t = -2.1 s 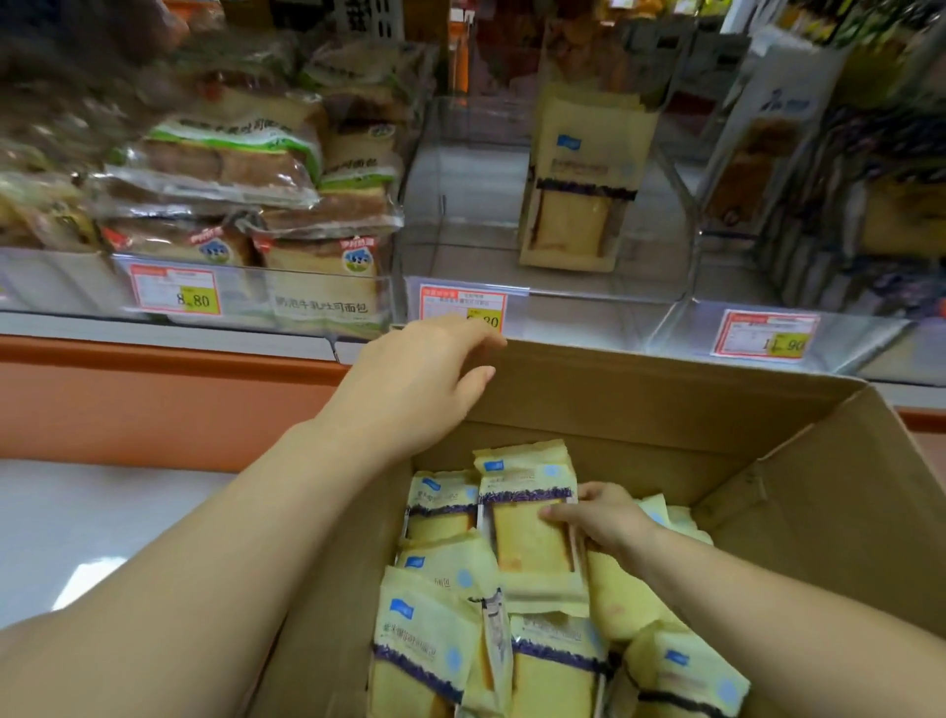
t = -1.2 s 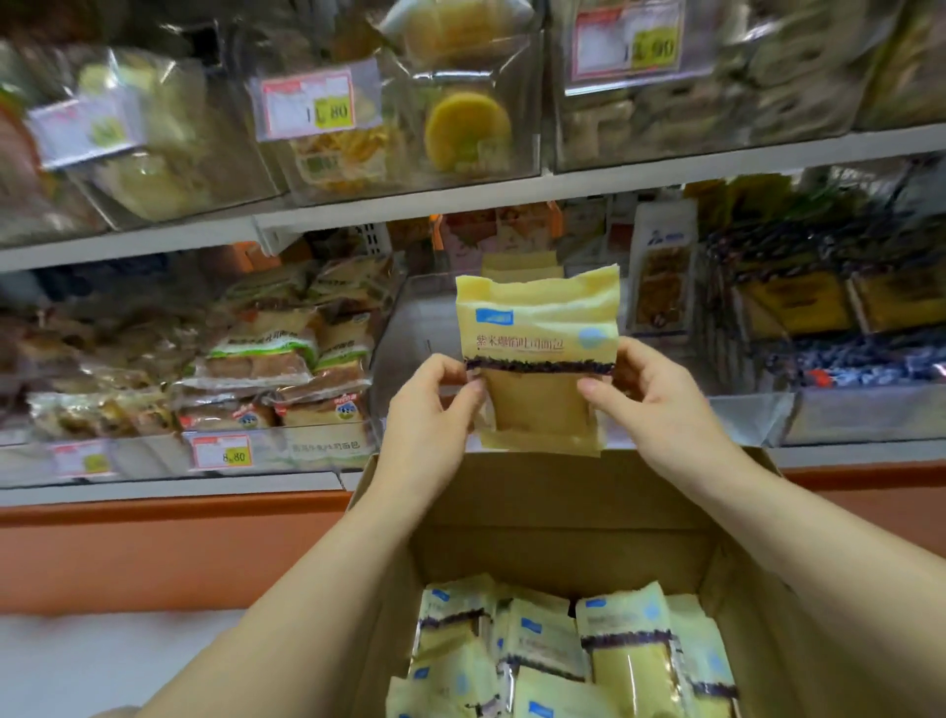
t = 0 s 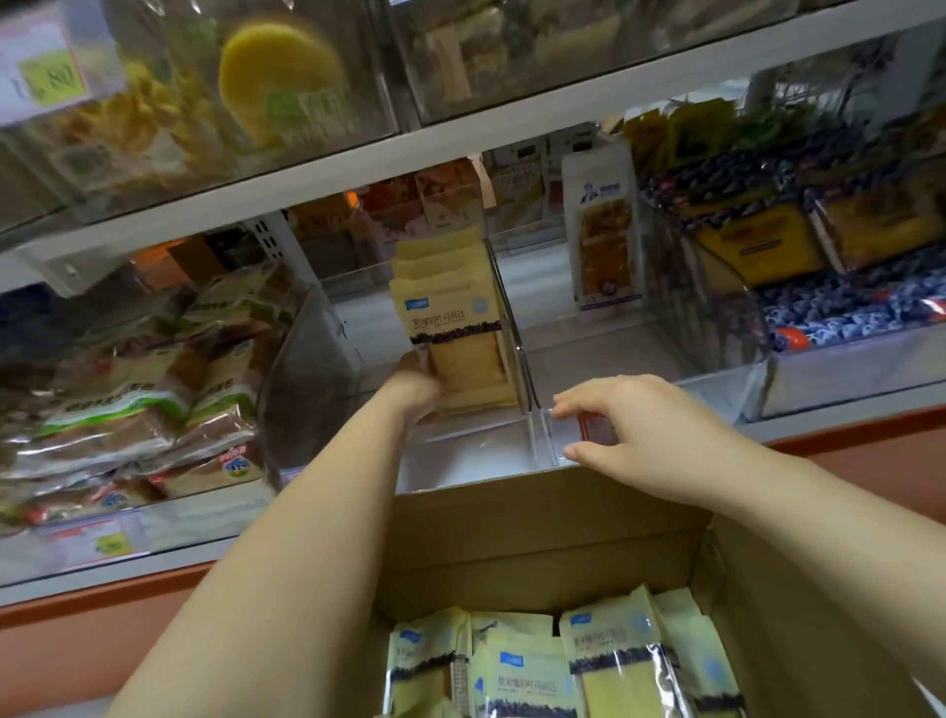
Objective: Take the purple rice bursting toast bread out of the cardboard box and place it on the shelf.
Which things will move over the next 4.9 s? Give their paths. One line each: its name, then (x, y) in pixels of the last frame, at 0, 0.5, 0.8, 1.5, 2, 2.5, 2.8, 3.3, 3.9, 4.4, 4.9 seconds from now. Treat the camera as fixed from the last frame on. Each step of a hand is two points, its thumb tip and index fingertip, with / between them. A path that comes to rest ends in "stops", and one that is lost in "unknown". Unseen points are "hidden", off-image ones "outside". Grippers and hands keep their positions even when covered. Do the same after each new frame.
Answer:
yellow toast packet with purple stripe: outside outside outside outside (367, 667) (311, 402) (423, 373) (437, 350) (406, 369) stops
yellow toast packet with purple stripe: (525, 678) (525, 678) (525, 678) (525, 678) (525, 678) (525, 678) (525, 678) (525, 678) (525, 678) (521, 677) (457, 642)
left hand: (438, 374)/(442, 375) (451, 412)/(444, 357) (345, 533)/(358, 487) (329, 586)/(345, 519) (327, 586)/(340, 518) (211, 335)/(211, 343) (370, 346)/(371, 335) (420, 363)/(374, 287) (292, 522)/(308, 466) (347, 584)/(365, 521) (365, 613)/(380, 538)
right hand: (552, 441)/(533, 394) (540, 458)/(519, 429) (451, 554)/(437, 517) outside/(430, 706) (423, 595)/(402, 614) (369, 311)/(364, 313) (464, 333)/(445, 314) (473, 373)/(449, 340) (421, 603)/(399, 588) outside (473, 608)/(463, 615)

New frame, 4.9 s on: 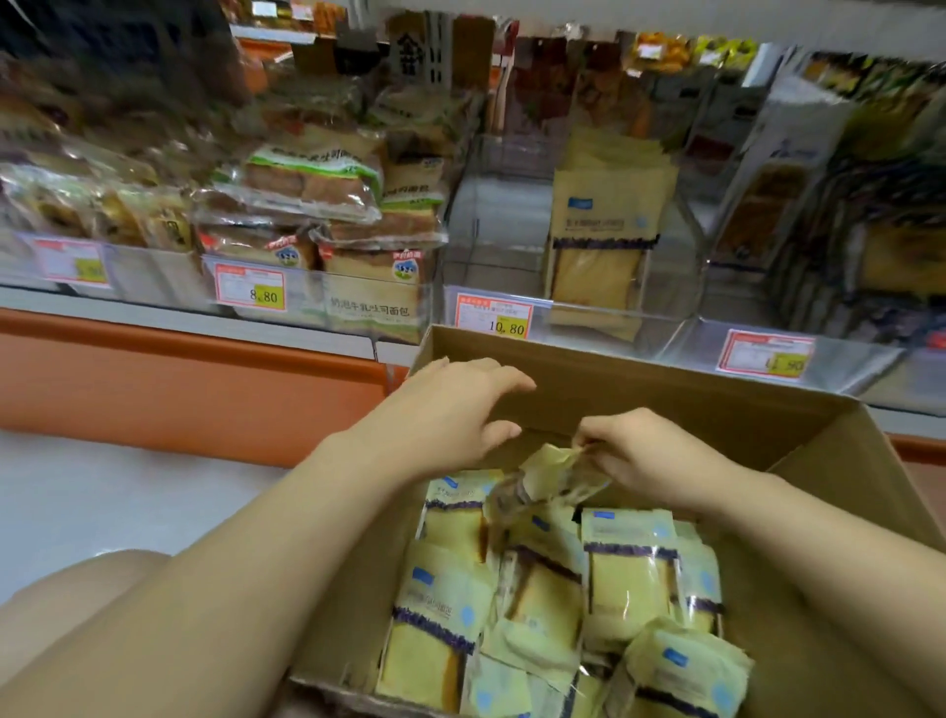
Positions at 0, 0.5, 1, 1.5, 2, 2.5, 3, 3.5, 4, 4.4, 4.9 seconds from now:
yellow toast packet with purple stripe: (544, 481) (645, 304) (641, 235) (604, 267) (620, 267) stops
yellow toast packet with purple stripe: (460, 511) (460, 511) (460, 511) (460, 511) (460, 511) (460, 511) (463, 512) (474, 495) (564, 307) (612, 257) (622, 276)
left hand: (524, 418)/(540, 368) (596, 318)/(602, 261) (599, 228)/(593, 205) (598, 282)/(546, 228) (586, 272)/(564, 226) (459, 352)/(471, 309) (458, 367)/(474, 329) (464, 371)/(476, 333) (522, 261)/(505, 214) (582, 217)/(566, 180) (575, 285)/(579, 243)
right hand: (584, 455)/(572, 458) (691, 248)/(669, 241) (749, 248)/(763, 185) (694, 330)/(703, 269) (718, 316)/(719, 265) (569, 440)/(555, 414) (496, 513)/(508, 521) (491, 489)/(494, 502) (634, 331)/(638, 346) (676, 250)/(689, 230) (637, 327)/(629, 291)

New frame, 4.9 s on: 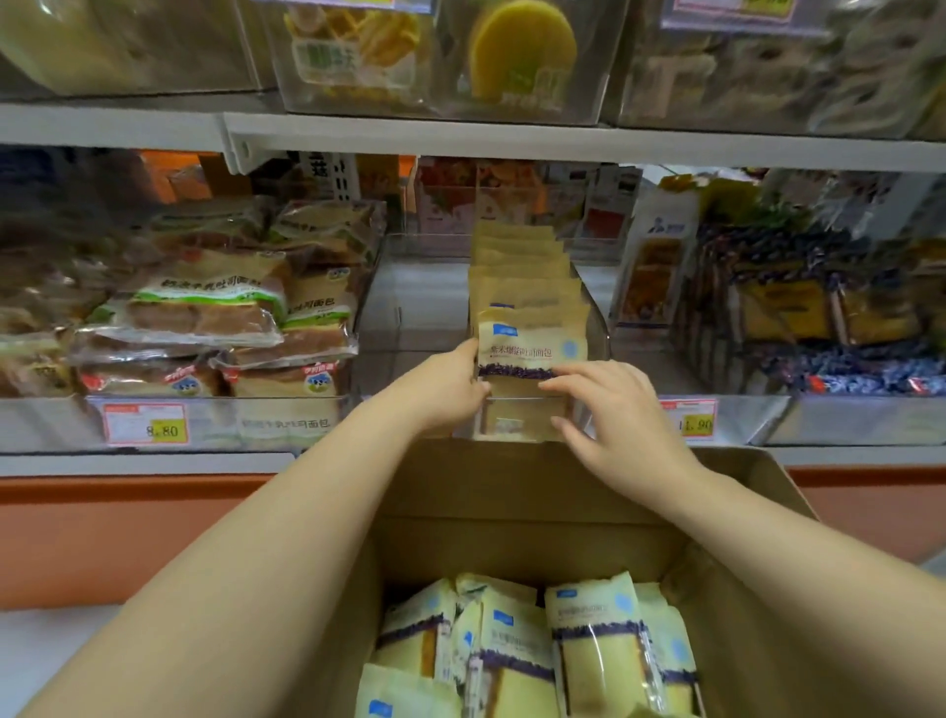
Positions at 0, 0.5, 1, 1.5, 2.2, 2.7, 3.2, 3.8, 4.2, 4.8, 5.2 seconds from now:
yellow toast packet with purple stripe: (529, 370) (530, 399) (530, 399) (530, 399) (530, 399) (530, 399) (530, 399) (530, 399) hidden hidden hidden
yellow toast packet with purple stripe: (514, 656) (514, 656) (513, 680) (498, 640) (569, 334) (551, 299) (536, 337) (537, 367) (532, 369) (534, 373) (545, 370)
left hand: (489, 380)/(489, 336) (394, 483)/(402, 433) (420, 473)/(430, 431) (423, 463)/(435, 425) (493, 297)/(508, 295) (497, 307)/(495, 315) (519, 346)/(485, 313) (513, 393)/(510, 339) (506, 327)/(461, 314) (494, 289)/(533, 314) (535, 347)/(483, 293)
right hand: (553, 415)/(539, 381) (529, 557)/(513, 542) (497, 632)/(490, 579) (495, 606)/(501, 594) (595, 266)/(584, 250) (589, 305)/(602, 261) (559, 354)/(581, 286) (559, 363)/(566, 344) (550, 374)/(549, 310) (570, 364)/(541, 321) (572, 378)/(561, 347)

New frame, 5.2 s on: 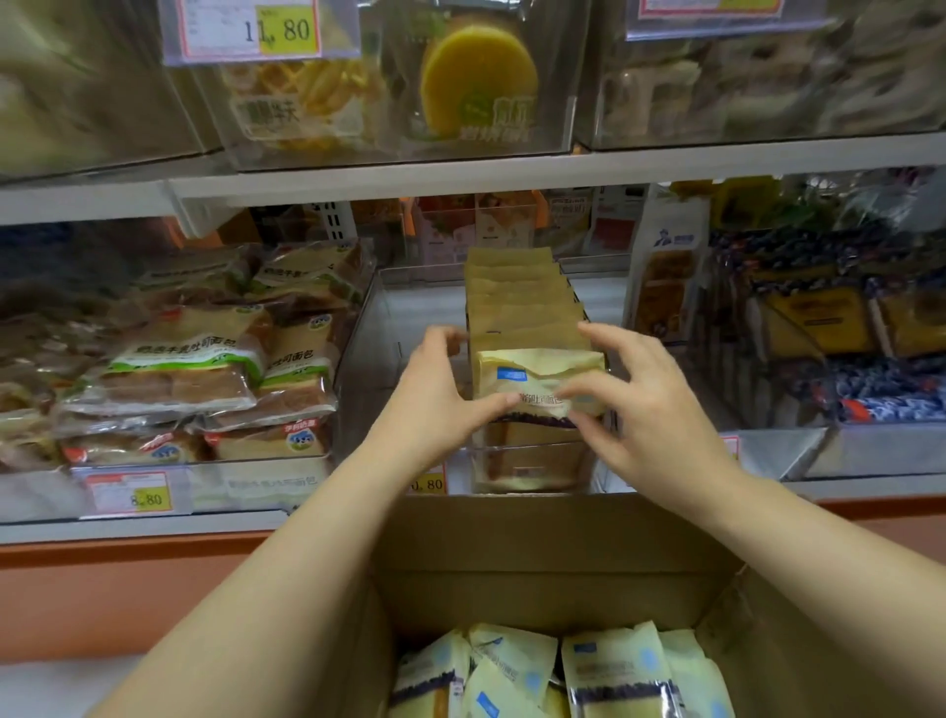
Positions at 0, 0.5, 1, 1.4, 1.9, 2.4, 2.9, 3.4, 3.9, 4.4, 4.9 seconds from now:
yellow toast packet with purple stripe: (618, 677) (618, 677) (618, 677) outside (542, 696) (461, 704) (462, 703) outside outside (188, 358) (356, 257)
yellow toast packet with purple stripe: outside outside outside outside outside outside outside outside (181, 549) (307, 426) (394, 297)
left hand: (525, 391)/(469, 332) (494, 419)/(477, 404) (451, 574)/(452, 537) (454, 565)/(453, 524) (483, 652)/(496, 567) (449, 647)/(451, 623) (479, 634)/(459, 597) (440, 548)/(419, 556) (345, 493)/(242, 290) (310, 409)/(243, 214) (373, 327)/(348, 234)
right hand: (570, 422)/(554, 389) (576, 434)/(541, 382) (630, 652)/(620, 603) (611, 690)/(659, 640) (568, 671)/(550, 643) outside (601, 710)/(588, 705) (472, 546)/(466, 539) (293, 398)/(316, 356) (391, 423)/(372, 293) (444, 324)/(434, 263)

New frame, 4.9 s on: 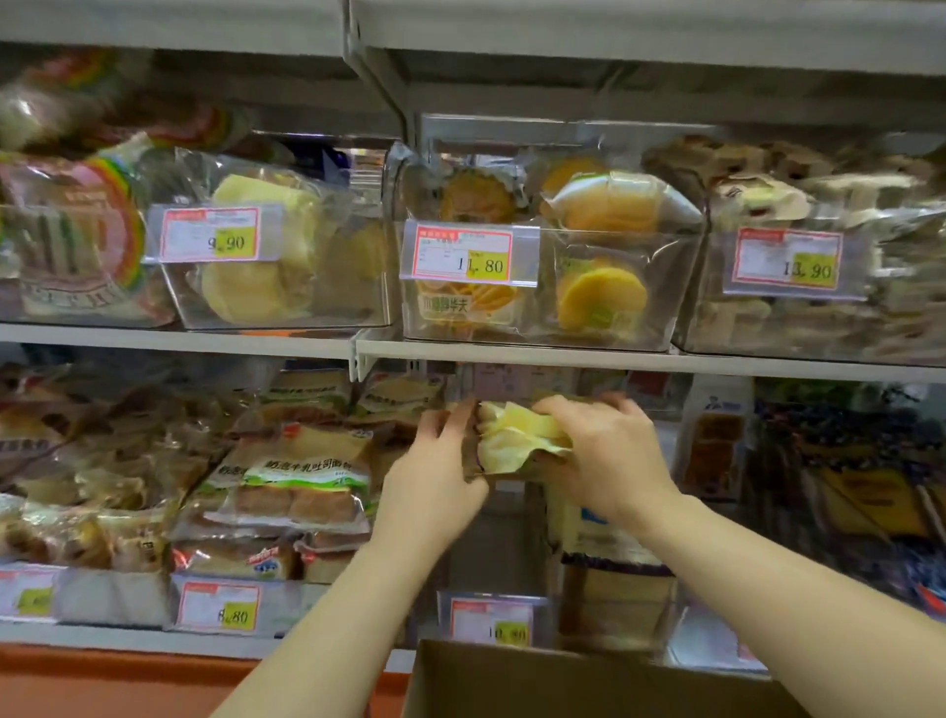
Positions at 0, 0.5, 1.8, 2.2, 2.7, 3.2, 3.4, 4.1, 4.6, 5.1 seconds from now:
yellow toast packet with purple stripe: (517, 425) (500, 403) (439, 487) (461, 439) (414, 458) (414, 458) hidden hidden hidden hidden
yellow toast packet with purple stripe: (517, 449) (514, 429) (478, 566) (478, 566) (471, 551) (476, 480) (480, 462) (477, 456) (492, 467) (492, 467)
left hand: (481, 466)/(470, 386) (504, 434)/(489, 387) (420, 463)/(434, 458) (415, 457)/(430, 451) (421, 474)/(433, 466) (421, 470)/(432, 464) (420, 467)/(433, 461) (425, 470)/(439, 460) (465, 695)/(474, 668) (482, 698)/(492, 665)
right hand: (540, 469)/(538, 417) (524, 410)/(523, 389) (502, 457)/(493, 438) (494, 487)/(474, 443) (508, 574)/(483, 543) (512, 447)/(505, 437) (497, 432)/(492, 409) (480, 491)/(458, 444) outside outside

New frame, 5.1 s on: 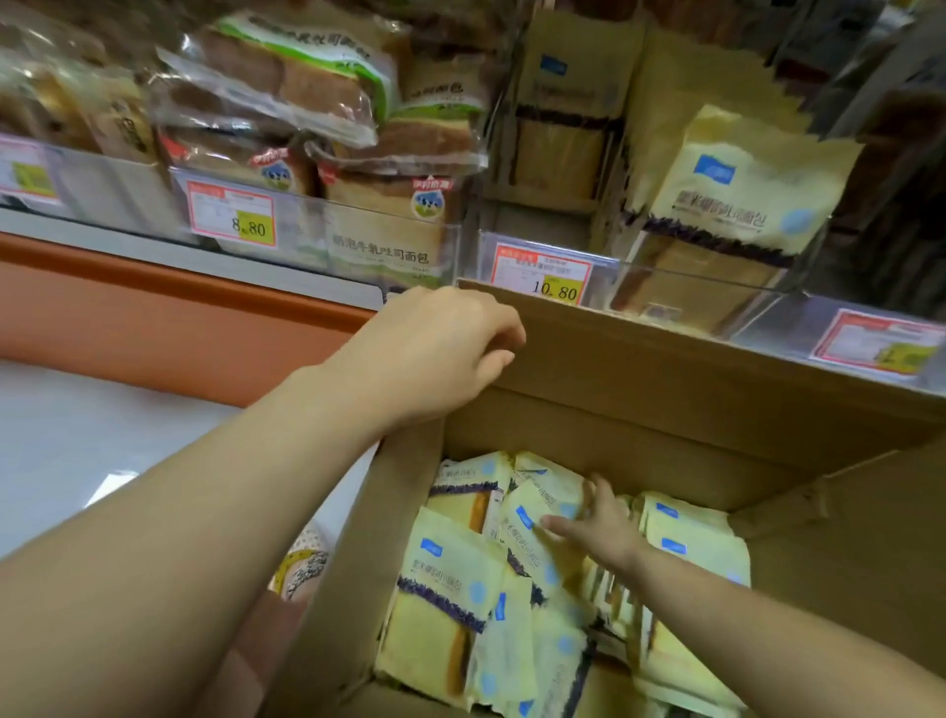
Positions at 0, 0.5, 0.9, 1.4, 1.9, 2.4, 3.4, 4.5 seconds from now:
yellow toast packet with purple stripe: (550, 484) (529, 481) (521, 452) (621, 390) (648, 74) (586, 92) hidden hidden
yellow toast packet with purple stripe: (532, 545) (525, 546) (536, 532) (678, 520) (850, 311) (840, 269) (681, 25) (565, 143)
left hand: (519, 342)/(532, 321) (530, 352)/(541, 329) (531, 351)/(543, 328) (582, 386)/(586, 363) outside (547, 14)/outside outside (456, 168)/(498, 144)
right hand: (538, 521)/(589, 473) (519, 563)/(537, 503) (550, 509)/(548, 487) (688, 446)/(678, 408) (858, 193)/(938, 197) (851, 176)/(881, 183) outside (527, 233)/(525, 223)

